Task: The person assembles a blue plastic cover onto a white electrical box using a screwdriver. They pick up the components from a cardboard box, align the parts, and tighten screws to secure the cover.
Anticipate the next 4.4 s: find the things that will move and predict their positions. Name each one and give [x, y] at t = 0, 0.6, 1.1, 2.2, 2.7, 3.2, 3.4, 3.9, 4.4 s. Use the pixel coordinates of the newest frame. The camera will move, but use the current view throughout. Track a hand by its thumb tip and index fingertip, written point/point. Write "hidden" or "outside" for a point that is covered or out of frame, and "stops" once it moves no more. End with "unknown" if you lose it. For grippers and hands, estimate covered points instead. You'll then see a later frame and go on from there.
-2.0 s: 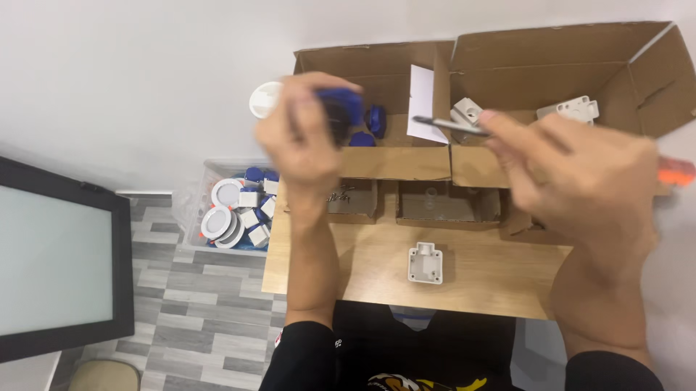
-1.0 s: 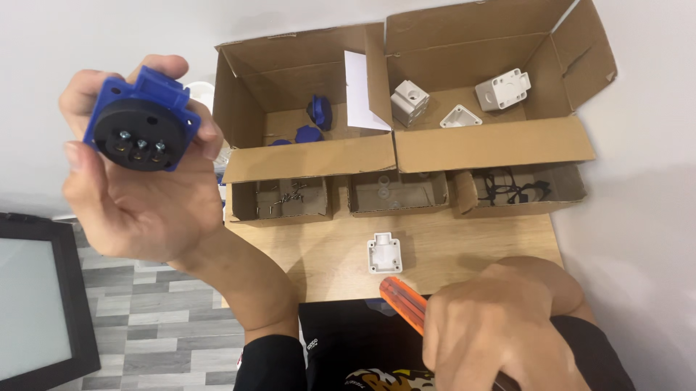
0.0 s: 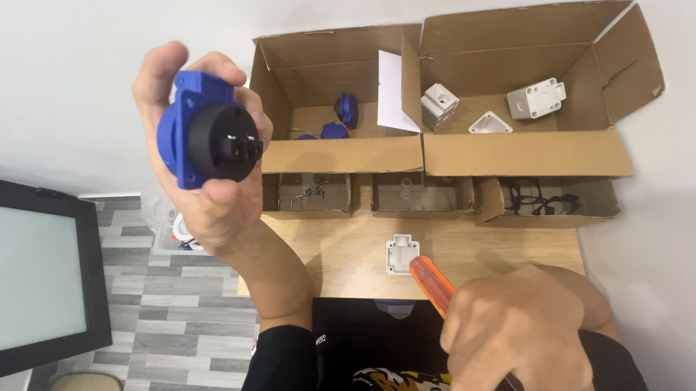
blue socket cover with hinged lid: [209, 133] [219, 153] [217, 157] [328, 113] [366, 81] [402, 97] [405, 102] [413, 108] [395, 110]
orange-handled screwdriver: [448, 304] [471, 295] [534, 322] [610, 228] [554, 173] [463, 154] [463, 151] [530, 113] [480, 140]
left hand: [225, 193]/[177, 55] [275, 224]/[190, 93] [272, 232]/[192, 98] [376, 150]/[328, 64] [390, 124]/[371, 29] [389, 87]/[418, 54] [387, 78]/[417, 67] [377, 75]/[407, 106] [366, 69]/[399, 101]
right hand: outside/[508, 373] outside/[571, 371] [589, 382]/[637, 365] [570, 209]/[569, 188] [498, 117]/[519, 93] [391, 136]/[416, 83] [400, 127]/[420, 91] [494, 86]/[459, 84] [426, 128]/[435, 87]

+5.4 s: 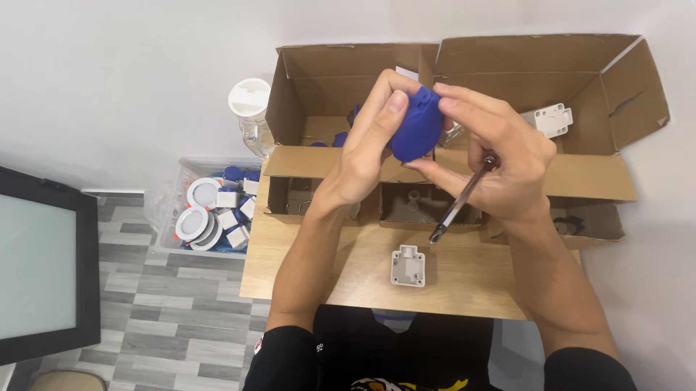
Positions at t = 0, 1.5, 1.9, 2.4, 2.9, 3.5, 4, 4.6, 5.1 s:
blue socket cover with hinged lid: [416, 126] [437, 128] [439, 130] [440, 141] [436, 143] [430, 140] [433, 147] [435, 130] [443, 136]
orange-handled screwdriver: [482, 173] [495, 168] [497, 169] [507, 173] [515, 173] [509, 173] [496, 186] [533, 180] [528, 169]
left hand: [402, 96]/[424, 110] [429, 121]/[442, 97] [427, 120]/[442, 96] [414, 112]/[437, 112] [405, 112]/[434, 121] [405, 110]/[420, 133] [416, 140]/[428, 126] [440, 154]/[442, 104] [463, 158]/[451, 107]
right hand: [408, 155]/[447, 107] [433, 132]/[458, 101] [435, 134]/[460, 103] [427, 180]/[458, 113] [449, 195]/[464, 119] [475, 181]/[459, 121] [423, 183]/[454, 130] [491, 181]/[491, 114] [465, 144]/[469, 103]

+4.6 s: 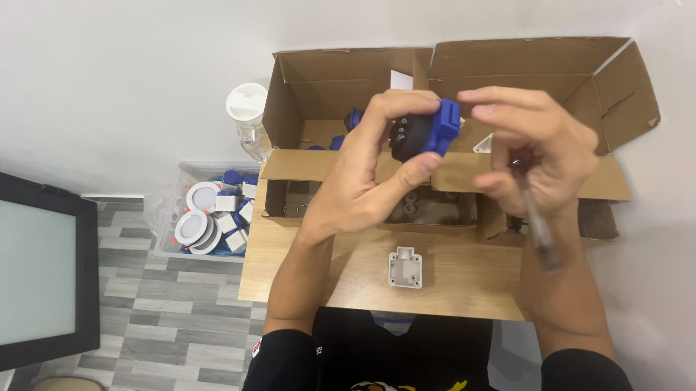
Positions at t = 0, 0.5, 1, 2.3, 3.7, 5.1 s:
blue socket cover with hinged lid: [426, 131] [434, 137] [439, 132] [448, 128] [372, 102] [335, 124]
orange-handled screwdriver: [523, 179] [519, 169] [526, 169] [548, 174] [439, 239] [499, 225]
white electrical box: [405, 268] [405, 268] [405, 268] [405, 268] [405, 268] [433, 177]
left hand: [431, 155]/[432, 106] [454, 158]/[440, 108] [443, 152]/[447, 102] [438, 153]/[440, 100] [386, 123]/[373, 57] [437, 163]/[438, 119]
right hand: [481, 181]/[481, 115] [457, 145]/[460, 104] [468, 134]/[469, 110] [481, 136]/[483, 96] [416, 241]/[400, 213] [460, 202]/[439, 168]

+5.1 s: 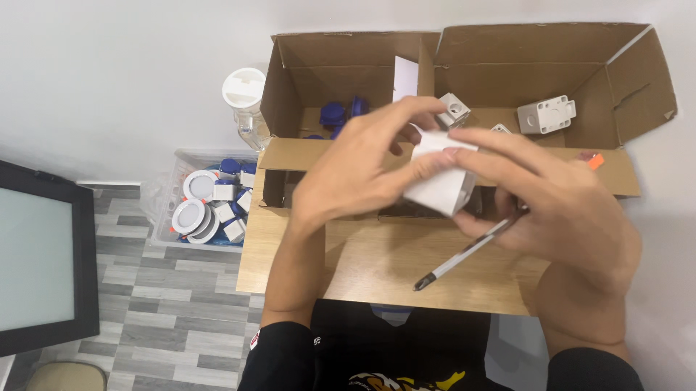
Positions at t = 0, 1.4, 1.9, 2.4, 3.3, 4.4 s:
orange-handled screwdriver: [508, 223] [541, 173] [542, 178] [559, 168] [558, 164] [581, 140]
white electrical box: [440, 173] [467, 132] [464, 116] [482, 126] [484, 124] [486, 118]
left hand: [445, 158]/[447, 110] [473, 184]/[470, 109] [464, 154]/[453, 78] [447, 158]/[467, 139] [449, 149]/[472, 87] [444, 133]/[486, 131]
right hand: [466, 198]/[447, 162] [465, 168]/[491, 90] [460, 168]/[505, 97] [485, 148]/[503, 85] [508, 139]/[511, 62] [519, 139]/[507, 62]

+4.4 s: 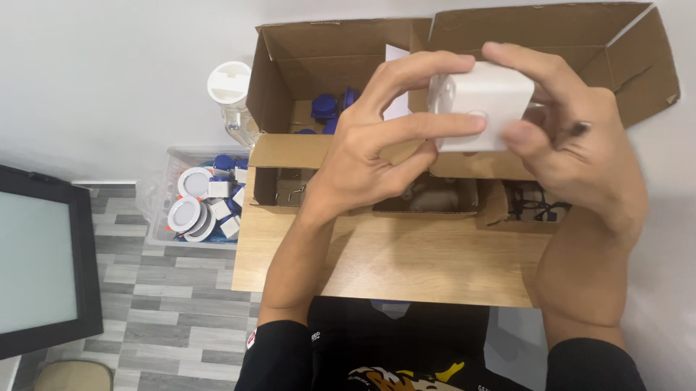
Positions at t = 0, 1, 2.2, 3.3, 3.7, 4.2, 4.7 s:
orange-handled screwdriver: [577, 129] [553, 81] [517, 266] [479, 279] [488, 272] [485, 274] [493, 276]
white electrical box: [480, 106] [495, 123] stops
assembled white box with blue cover: [220, 209] [220, 209] [220, 209] [192, 224] [197, 242] [154, 286] [369, 302]
left hand: [434, 126]/[476, 123] [438, 106]/[442, 98] [263, 143]/[255, 140] [225, 245]/[206, 232] [219, 242]/[200, 233] [161, 289]/[148, 269] [395, 319]/[368, 262]
right hand: [512, 130]/[499, 47] [546, 79]/[531, 43] [550, 369]/[508, 266] [466, 277]/[456, 280] [491, 275]/[466, 273] [481, 283]/[467, 279] [379, 311]/[383, 273]

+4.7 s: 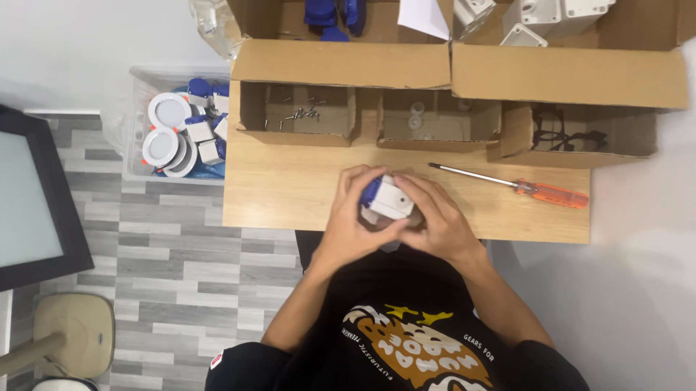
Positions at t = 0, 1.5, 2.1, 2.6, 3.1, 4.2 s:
assembled white box with blue cover: [387, 198] [397, 185] [408, 193] [408, 204] [409, 203] [400, 196]
small white round plug: [401, 200] [407, 196] hidden hidden hidden [402, 144]
left hand: [406, 225]/[379, 167] [414, 204]/[408, 189] [404, 203]/[421, 204] [407, 211]/[426, 210] [417, 204]/[414, 194] [410, 148]/[405, 152]
right hand: [388, 219]/[396, 177] [398, 209]/[410, 177] [392, 213]/[408, 175] [399, 216]/[415, 179] stops

